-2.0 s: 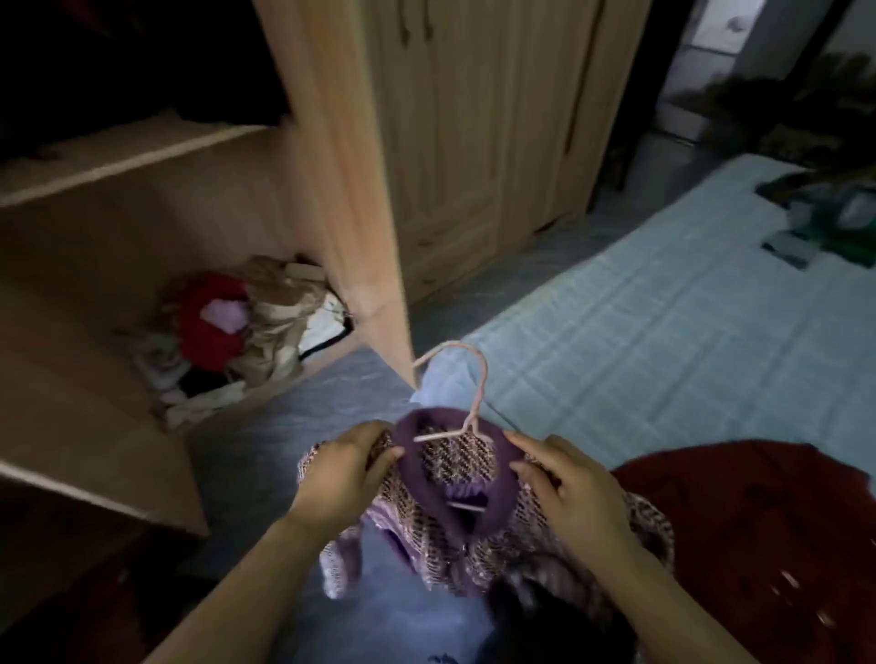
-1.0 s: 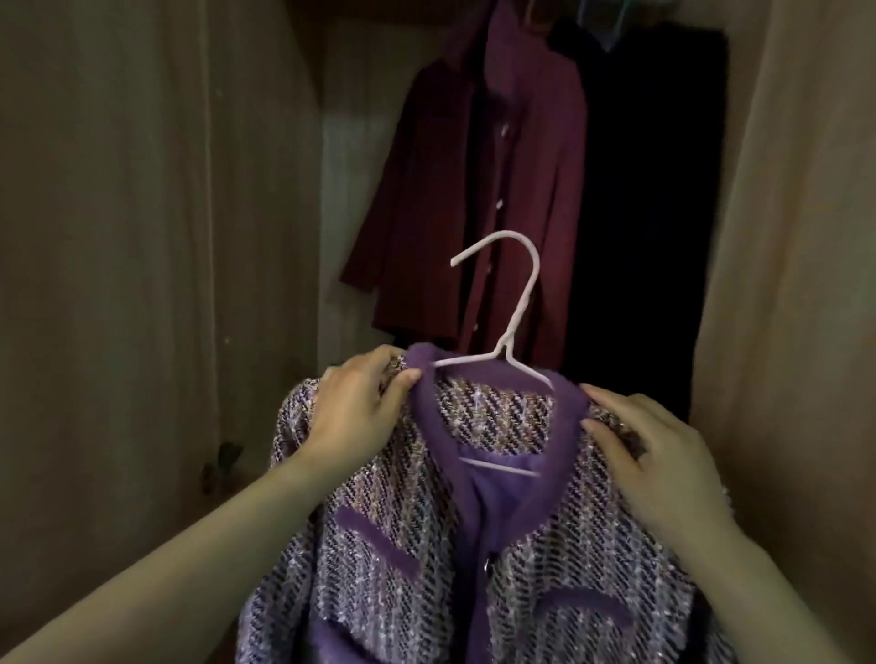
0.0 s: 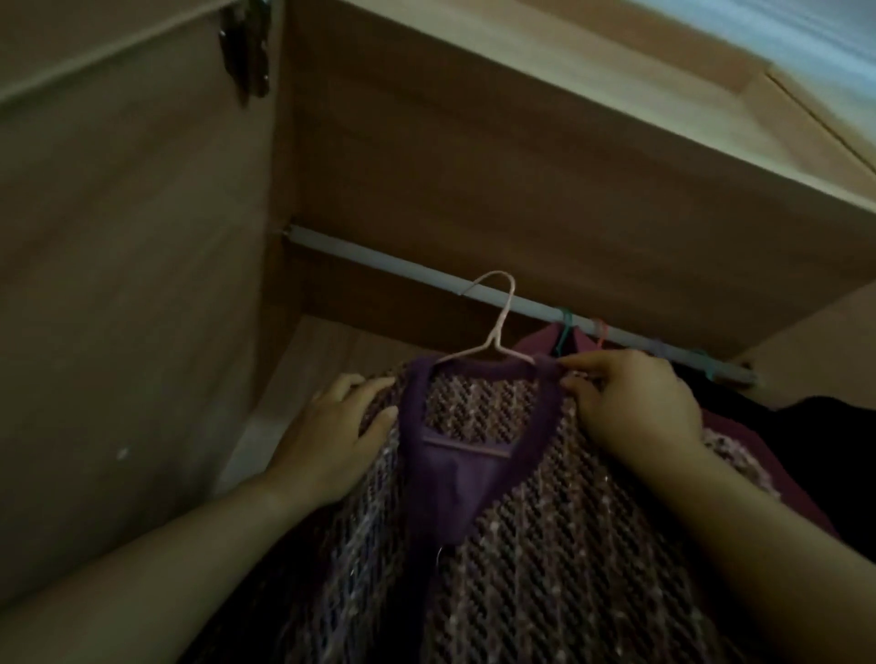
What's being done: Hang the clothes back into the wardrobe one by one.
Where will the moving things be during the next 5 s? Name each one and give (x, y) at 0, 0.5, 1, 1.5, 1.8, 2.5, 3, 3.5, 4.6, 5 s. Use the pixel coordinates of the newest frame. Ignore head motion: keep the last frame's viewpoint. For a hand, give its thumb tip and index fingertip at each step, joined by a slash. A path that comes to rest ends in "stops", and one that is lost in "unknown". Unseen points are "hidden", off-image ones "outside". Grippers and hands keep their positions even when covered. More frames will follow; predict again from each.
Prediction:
purple tweed jacket on hanger: (472, 561) (474, 508) outside outside hidden hidden hidden hidden hidden hidden
left hand: (393, 403)/(393, 370) (423, 413)/(426, 385) (455, 621)/(435, 522) unknown
right hand: (569, 372)/(551, 363) (525, 354)/(519, 357) outside/(543, 646) unknown

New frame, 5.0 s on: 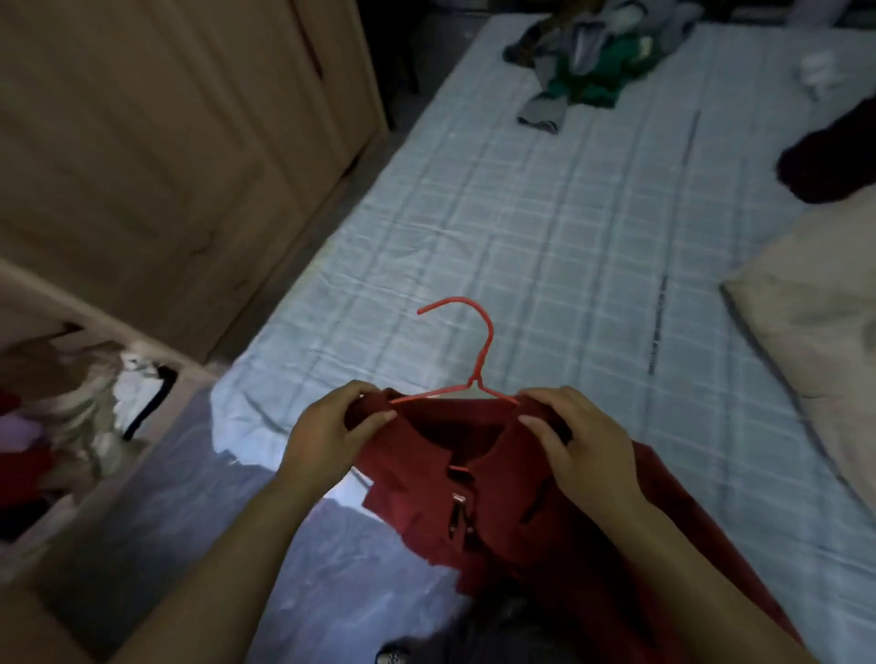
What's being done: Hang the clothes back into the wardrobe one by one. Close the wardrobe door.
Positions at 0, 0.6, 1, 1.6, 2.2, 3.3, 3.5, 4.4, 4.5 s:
red cardigan with black dashes on hanger: (506, 513) outside outside outside hidden hidden hidden hidden hidden
left hand: (396, 417)/(385, 405) outside outside unknown
right hand: (525, 416)/(521, 399) outside outside unknown

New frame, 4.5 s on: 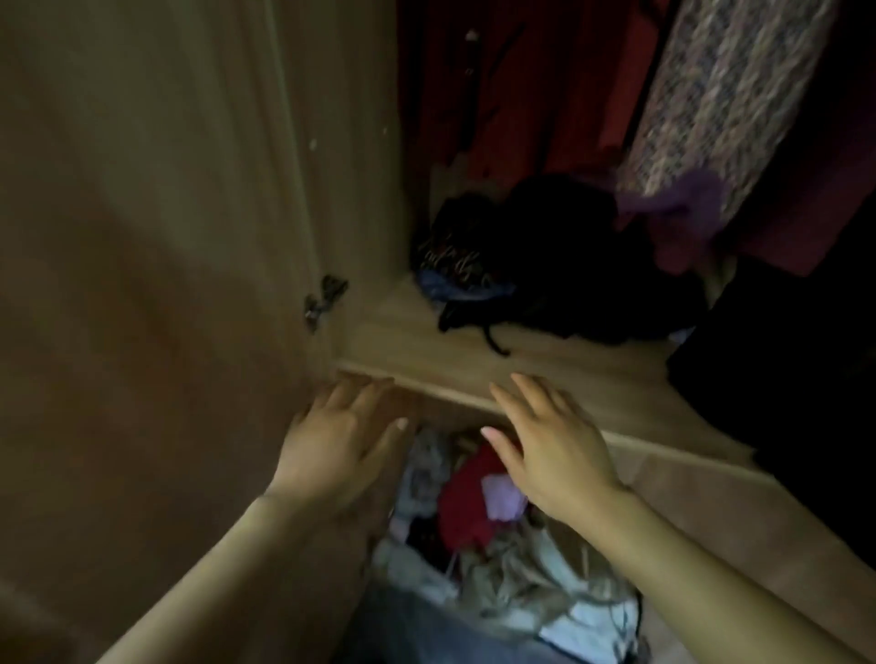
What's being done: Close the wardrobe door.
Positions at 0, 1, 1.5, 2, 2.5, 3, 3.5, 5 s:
wooden wardrobe door with gold handle: (144, 301) (86, 384) (143, 404) (382, 343) (453, 273) (453, 252) (455, 300) (455, 300)
wooden wardrobe door with gold handle: outside outside outside outside outside outside outside (858, 549)
left hand: (403, 421)/(389, 385) outside outside/(36, 515) (330, 475)/(358, 409) (481, 359)/(485, 309) (491, 330)/(497, 288) (541, 463)/(549, 415) outside
right hand: (490, 425)/(501, 400) outside/(35, 485) (26, 597)/(61, 540) (439, 536)/(490, 489) (575, 395)/(607, 356) (582, 351)/(608, 313) (676, 582)/(711, 546) outside

